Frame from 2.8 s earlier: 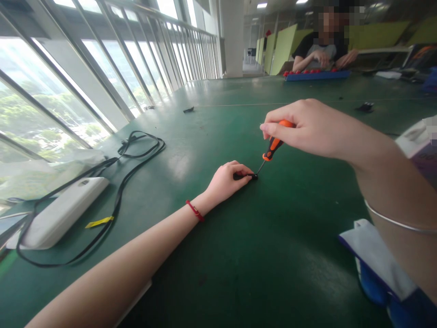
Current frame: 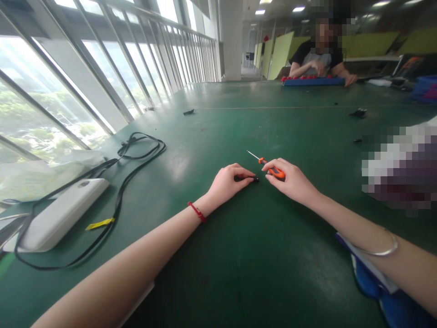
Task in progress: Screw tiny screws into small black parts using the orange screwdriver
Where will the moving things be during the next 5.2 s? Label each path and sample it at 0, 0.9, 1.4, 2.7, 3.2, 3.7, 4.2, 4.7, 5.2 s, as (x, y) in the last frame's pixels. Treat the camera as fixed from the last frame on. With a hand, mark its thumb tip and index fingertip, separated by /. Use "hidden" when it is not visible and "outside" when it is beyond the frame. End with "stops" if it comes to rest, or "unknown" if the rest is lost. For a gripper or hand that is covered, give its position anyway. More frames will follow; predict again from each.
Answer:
orange and black screwdriver: (268, 167) (262, 174) (287, 172) (286, 180) (288, 174) (280, 170) (279, 170) stops
small black plastic part: (249, 179) (251, 182) (245, 176) (244, 175) (244, 173) (244, 173) (234, 164) (163, 156) (161, 155)
left hand: (253, 180)/(256, 178) (255, 184)/(257, 183) (245, 177)/(246, 177) (244, 176)/(245, 177) (243, 176)/(245, 176) (245, 175)/(246, 174) (234, 168)/(237, 168) (164, 156)/(160, 156) (160, 156)/(157, 156)
right hand: (268, 177)/(264, 174) (262, 185)/(262, 184) (280, 173)/(282, 175) (278, 176)/(282, 171) (283, 170)/(280, 174) (272, 170)/(271, 174) (272, 171)/(270, 172) stops

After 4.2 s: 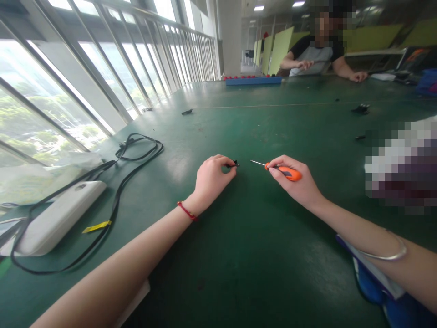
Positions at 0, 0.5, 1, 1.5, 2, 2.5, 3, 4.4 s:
orange and black screwdriver: (278, 169) (275, 169) (275, 168) (278, 165) (278, 163) (277, 165) (279, 165) (293, 187)
small black plastic part: (232, 164) (161, 156) (159, 156) (157, 156) (156, 156) (156, 156) (157, 153) (245, 175)
left hand: (232, 168)/(235, 167) (162, 157)/(158, 156) (158, 157)/(155, 156) (155, 156)/(154, 156) (156, 156)/(156, 157) (155, 156)/(155, 156) (157, 153)/(158, 153) (247, 176)/(251, 175)
right hand: (270, 170)/(269, 171) (268, 172)/(267, 171) (268, 173)/(267, 171) (271, 167)/(271, 166) (272, 167)/(271, 165) (270, 169)/(270, 166) (273, 167)/(273, 165) (283, 186)/(282, 183)

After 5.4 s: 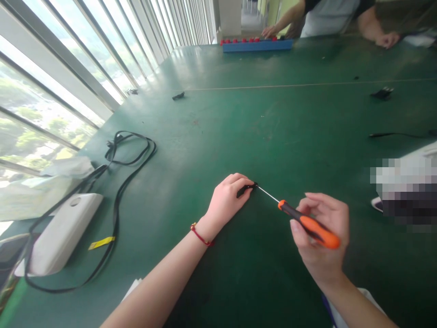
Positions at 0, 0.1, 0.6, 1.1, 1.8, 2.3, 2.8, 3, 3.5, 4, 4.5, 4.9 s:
right hand: (289, 219)/(306, 198) (288, 219)/(291, 206) (288, 217)/(296, 204) (290, 221)/(308, 200) (290, 221)/(305, 206) (287, 219)/(306, 199) (287, 216)/(291, 209) (287, 222)/(308, 200) (286, 219)/(290, 208) (289, 223)/(309, 203) (285, 220)/(296, 202) (285, 220)/(290, 209)

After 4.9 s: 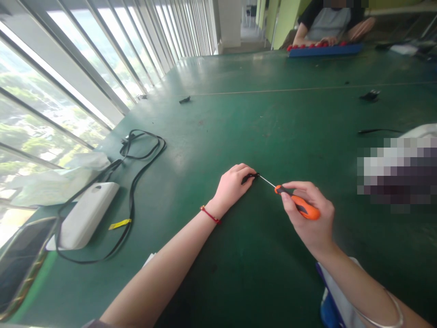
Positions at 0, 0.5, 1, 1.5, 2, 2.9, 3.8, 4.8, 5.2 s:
right hand: (281, 196)/(285, 187) (282, 199)/(294, 178) unknown

